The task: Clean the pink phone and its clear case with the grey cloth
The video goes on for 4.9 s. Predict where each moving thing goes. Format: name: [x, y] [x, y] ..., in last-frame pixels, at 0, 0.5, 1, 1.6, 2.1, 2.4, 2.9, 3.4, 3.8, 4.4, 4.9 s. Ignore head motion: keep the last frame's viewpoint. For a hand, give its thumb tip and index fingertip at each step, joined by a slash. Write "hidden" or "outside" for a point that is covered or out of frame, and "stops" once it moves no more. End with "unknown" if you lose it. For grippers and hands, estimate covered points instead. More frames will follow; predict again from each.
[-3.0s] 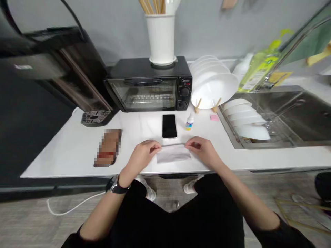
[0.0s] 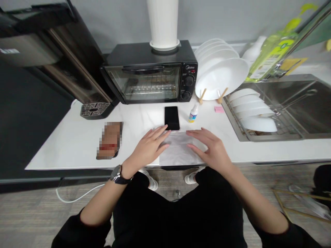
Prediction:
small white spray bottle: [193, 114] [193, 114] [193, 114] [197, 116] [196, 155] [199, 183] [211, 156] [200, 142] [194, 140] [187, 141] [187, 141]
small clear bottle cap: [196, 107] [196, 107] [196, 107] [196, 107] [184, 151] [184, 182] [158, 141] [164, 143] [161, 143] [154, 140] [154, 137]

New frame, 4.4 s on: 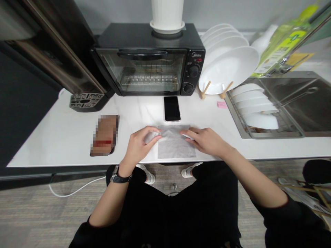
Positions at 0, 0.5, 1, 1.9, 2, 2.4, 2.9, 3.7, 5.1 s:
small white spray bottle: [188, 137] [188, 137] [202, 140] [218, 100] [219, 98] [217, 98] [221, 102] [222, 98] [222, 98]
small clear bottle cap: [154, 136] [154, 133] [162, 136] [163, 104] [164, 104] hidden hidden hidden hidden
left hand: [161, 136]/[159, 134] [158, 134]/[157, 131] [172, 139]/[169, 135] [172, 106]/[172, 100] [169, 104]/[172, 98] [172, 105]/[176, 103] [166, 105]/[168, 98] [168, 119]/[167, 92] [170, 115]/[178, 87]
right hand: [187, 139]/[179, 133] [186, 140]/[179, 133] [194, 143]/[193, 123] [207, 101]/[210, 89] [207, 98]/[212, 85] [206, 100]/[213, 91] [209, 104]/[232, 86] [186, 108]/[183, 105] [187, 103]/[178, 103]

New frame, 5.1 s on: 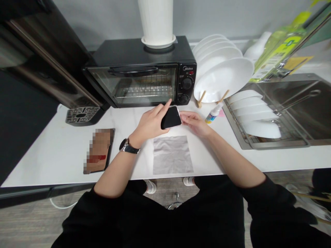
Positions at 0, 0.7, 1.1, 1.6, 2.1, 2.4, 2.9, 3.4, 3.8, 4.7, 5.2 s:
pink phone with black screen: [170, 118] [174, 124] [174, 124] [175, 122] [172, 119] [170, 117] [166, 116] [141, 103] [166, 116] [167, 123] [152, 124]
clear phone case: [172, 118] [175, 124] [176, 124] [176, 122] [177, 121] [180, 119] [179, 116] [180, 118] [192, 121] [186, 123] [177, 123]
left hand: [166, 127]/[172, 99] [171, 129]/[179, 107] [171, 129]/[179, 108] [175, 130]/[178, 110] [179, 130]/[173, 106] [177, 126]/[172, 105] [175, 124]/[171, 104] [151, 104]/[139, 83] [173, 124]/[172, 105] [177, 132]/[178, 118] [175, 117]/[178, 104]
right hand: [181, 117]/[173, 115] [183, 113]/[179, 118] [183, 113]/[180, 120] [183, 109]/[177, 111] [178, 130]/[172, 109] [180, 128]/[174, 107] [175, 128]/[175, 105] [196, 106]/[187, 96] [204, 98]/[184, 97] [194, 104]/[178, 101] [187, 107]/[176, 107]

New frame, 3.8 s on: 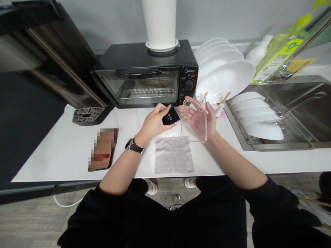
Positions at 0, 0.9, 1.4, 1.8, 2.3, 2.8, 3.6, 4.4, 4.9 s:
grey cleaning cloth: [174, 155] [174, 155] [174, 155] [173, 157] [186, 117] [170, 115] [172, 119] [162, 139] [170, 129]
pink phone with black screen: [169, 116] [170, 124] [155, 124] stops
clear phone case: [194, 121] [188, 123] [179, 123] [173, 120] [173, 131] [172, 132] [173, 133] [169, 124] [172, 130]
left hand: [175, 124]/[174, 106] [179, 132]/[180, 119] [177, 118]/[180, 105] [170, 114]/[172, 99] [167, 107]/[184, 111] [167, 108]/[183, 116] [170, 109]/[183, 117] [159, 107]/[171, 104] [163, 108]/[176, 106]
right hand: [206, 99]/[186, 98] [195, 105]/[181, 102] [189, 108]/[178, 108] [182, 151]/[182, 140] [184, 122]/[184, 122] [174, 126]/[166, 118] [174, 123]/[169, 118] [166, 142]/[163, 143] unknown

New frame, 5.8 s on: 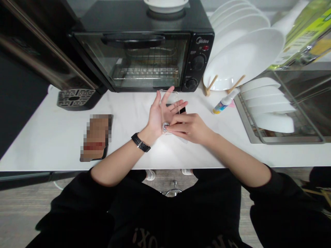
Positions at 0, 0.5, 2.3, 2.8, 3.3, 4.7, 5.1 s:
grey cleaning cloth: [165, 127] [173, 121] hidden [180, 108] [175, 111] [181, 112] [172, 124]
clear phone case: [170, 111] [169, 109] [167, 108] [175, 118] [179, 126] [181, 131] [174, 116]
left hand: [159, 90]/[174, 87] [154, 87]/[171, 83] [152, 83]/[171, 79] [168, 91]/[186, 92] [171, 99]/[189, 97] [176, 101]/[190, 111] [163, 91]/[181, 90]
right hand: [168, 131]/[166, 131] [177, 118]/[174, 122] unknown

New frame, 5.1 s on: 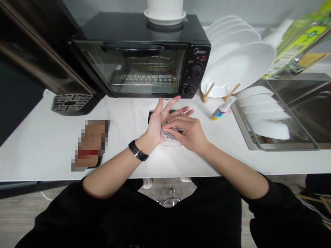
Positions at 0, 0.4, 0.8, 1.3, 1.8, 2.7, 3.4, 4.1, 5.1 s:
grey cleaning cloth: [170, 131] [165, 135] [173, 125] [181, 117] [172, 128] [175, 123] [176, 119] [168, 136] [179, 118]
clear phone case: [172, 123] [166, 117] [166, 118] [186, 135] [175, 126] [172, 123] [176, 134] [165, 117] [177, 134]
left hand: [162, 97]/[179, 97] [151, 94]/[169, 91] [153, 93]/[170, 92] [173, 107]/[190, 114] [159, 99]/[177, 98] [161, 96]/[179, 97] [172, 105]/[190, 109] [150, 95]/[168, 94] [173, 105]/[190, 113]
right hand: [164, 129]/[162, 130] [165, 137]/[165, 139] [174, 121]/[172, 125] [177, 114]/[172, 113] [167, 127]/[164, 126] [177, 120]/[174, 123] [174, 117]/[172, 118] [173, 135]/[173, 141] [180, 115]/[178, 116]

